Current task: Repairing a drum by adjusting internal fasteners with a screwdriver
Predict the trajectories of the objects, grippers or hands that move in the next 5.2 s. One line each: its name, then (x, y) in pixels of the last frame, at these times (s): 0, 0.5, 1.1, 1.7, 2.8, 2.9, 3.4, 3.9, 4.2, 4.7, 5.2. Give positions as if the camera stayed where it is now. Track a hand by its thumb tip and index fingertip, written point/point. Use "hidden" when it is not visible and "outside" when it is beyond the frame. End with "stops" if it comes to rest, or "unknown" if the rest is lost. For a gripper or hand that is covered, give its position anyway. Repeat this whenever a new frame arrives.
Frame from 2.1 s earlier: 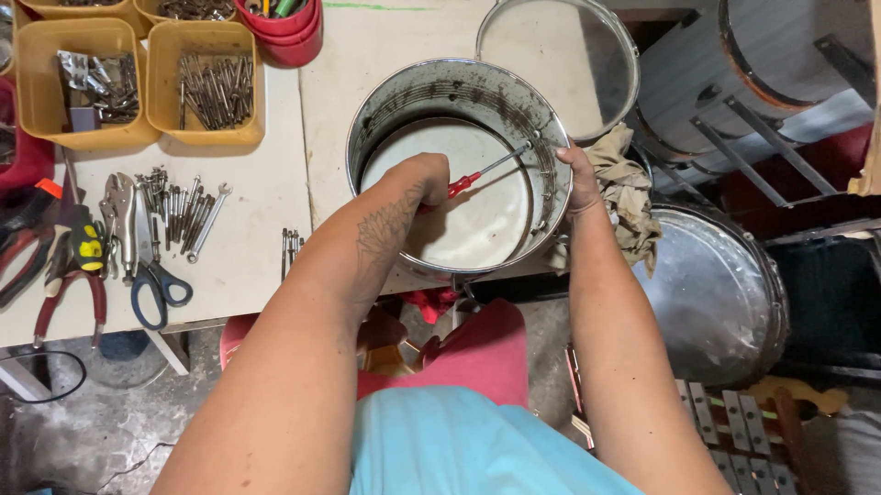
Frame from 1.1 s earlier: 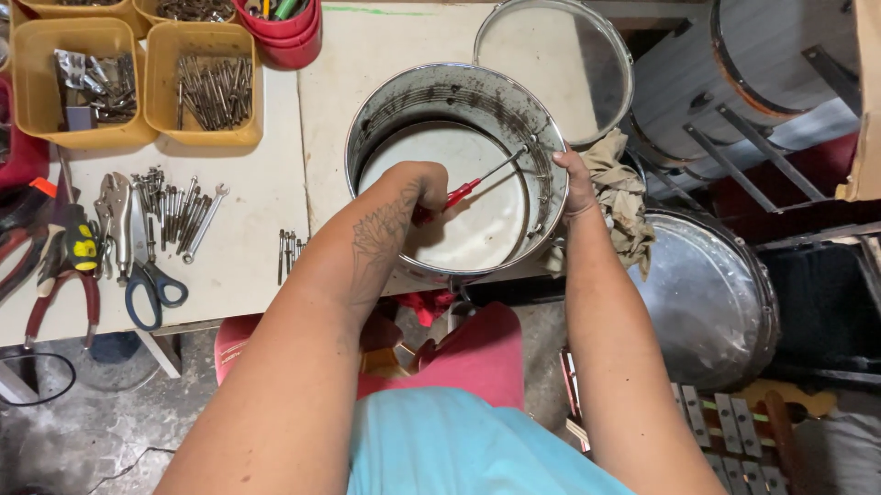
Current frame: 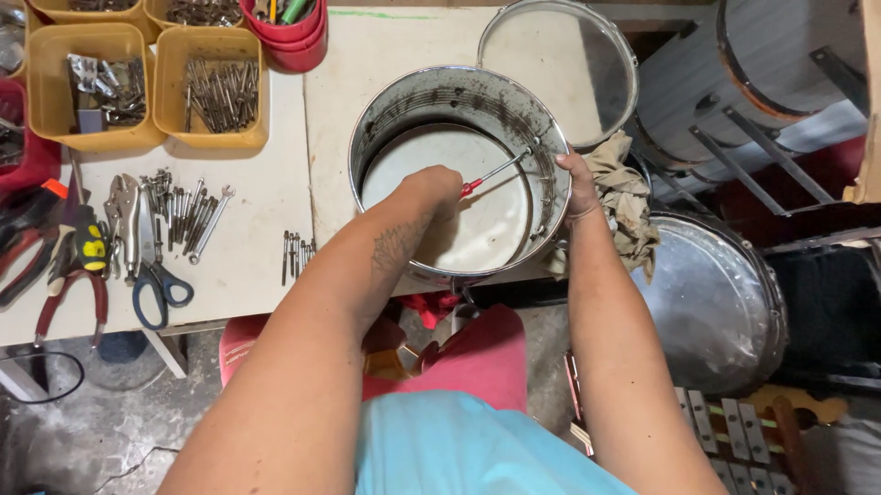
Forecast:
left hand: (446, 217)/(453, 202) (449, 219)/(446, 205) (462, 197)/(450, 191) (457, 189)/(448, 181) (454, 194)/(451, 185) (448, 194)/(450, 185) (443, 193)/(450, 186) (458, 219)/(451, 214) (458, 208)/(449, 200) (471, 205)/(462, 197) (488, 185)/(468, 190)

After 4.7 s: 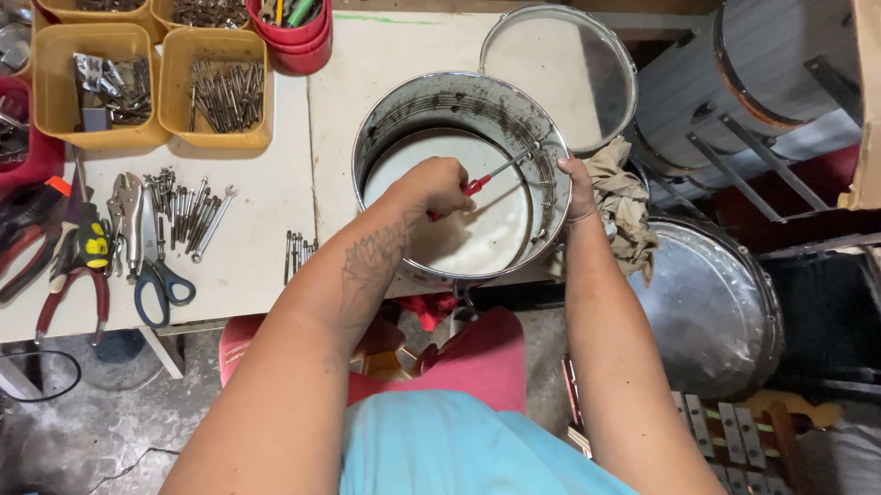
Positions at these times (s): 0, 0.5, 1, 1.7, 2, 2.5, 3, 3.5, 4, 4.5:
left hand: (471, 206)/(463, 198) (488, 186)/(469, 191) (488, 185)/(470, 190) (485, 178)/(467, 196) (489, 183)/(472, 202) (485, 182)/(461, 184) (487, 179)/(474, 199) (480, 184)/(462, 191) (480, 169)/(462, 196) (483, 177)/(463, 187)

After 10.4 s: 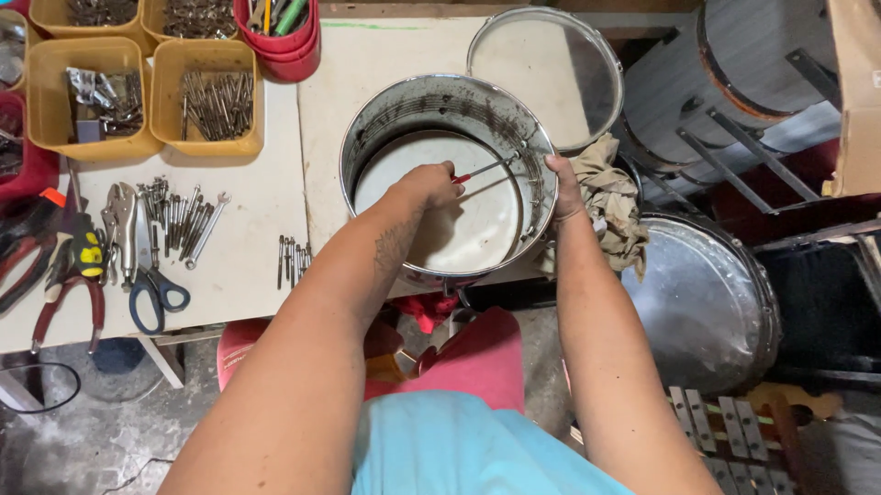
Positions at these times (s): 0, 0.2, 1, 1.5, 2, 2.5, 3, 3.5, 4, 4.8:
red-handled screwdriver: (465, 177) (465, 177) (466, 180) (469, 173) (470, 175) (470, 181) (477, 180) (443, 161) (423, 210) (476, 175)
open metal drum shell: (449, 175) (449, 176) (451, 173) (449, 173) (450, 173) (450, 172) (452, 174) (456, 178) (456, 165) (473, 172)
left hand: (464, 190)/(453, 180) (463, 189)/(451, 180) (461, 199)/(450, 198) (467, 183)/(448, 187) (467, 180)/(449, 186) (464, 190)/(450, 196) (478, 183)/(461, 193) (444, 186)/(424, 184) (426, 243)/(407, 244) (469, 188)/(461, 185)
right hand: (546, 160)/(535, 135) (544, 160)/(535, 133) (546, 159)/(533, 138) (547, 162)/(537, 134) (545, 162)/(534, 135) (545, 157)/(532, 134) (546, 154)/(529, 139) (552, 240)/(560, 218) (566, 188)/(569, 187) (560, 155)/(554, 128)

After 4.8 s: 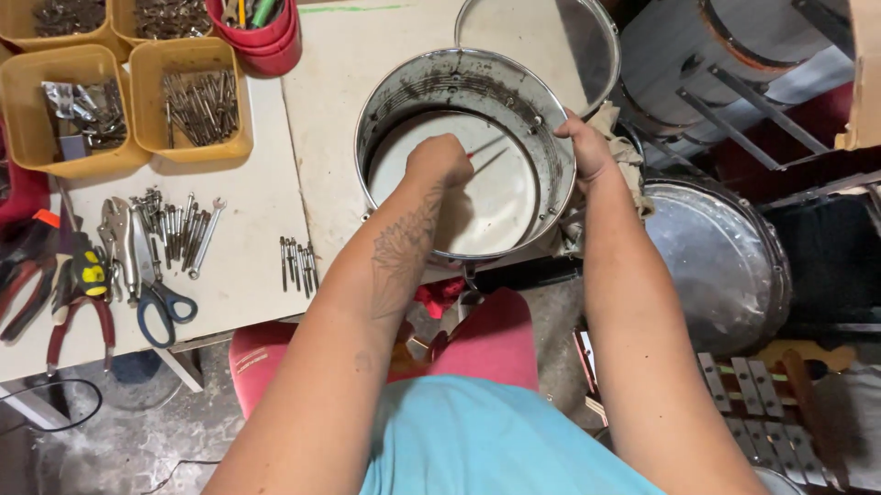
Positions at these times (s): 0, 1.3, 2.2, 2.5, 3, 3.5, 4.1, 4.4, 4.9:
left hand: (463, 170)/(455, 167) (459, 169)/(455, 167) (456, 172)/(459, 164) (462, 178)/(461, 166) (464, 181)/(456, 173) (463, 181)/(459, 174) (466, 185)/(452, 180) (469, 196)/(451, 192) (467, 195)/(450, 185)

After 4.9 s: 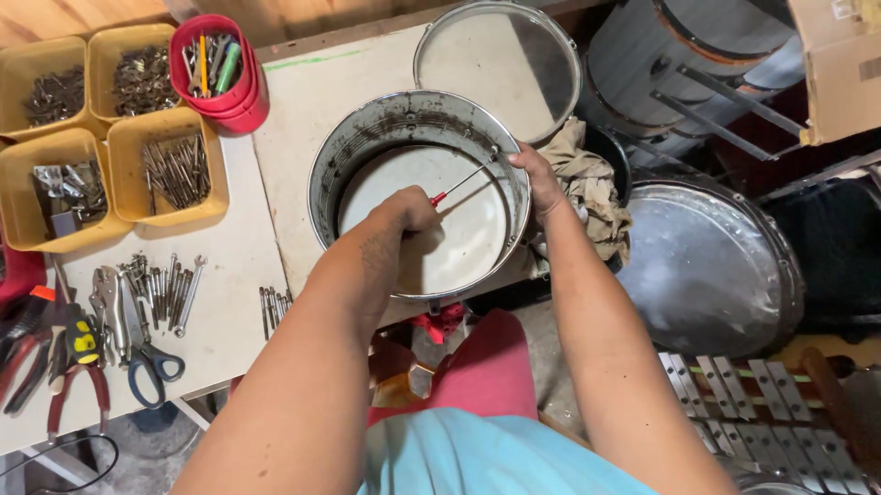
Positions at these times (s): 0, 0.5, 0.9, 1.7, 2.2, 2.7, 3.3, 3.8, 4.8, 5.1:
left hand: (443, 233)/(427, 224) (420, 206)/(418, 210) (436, 223)/(423, 214) (433, 225)/(423, 220) (441, 222)/(428, 223) (429, 220)/(420, 220) (436, 234)/(428, 227) (416, 208)/(417, 213) stops

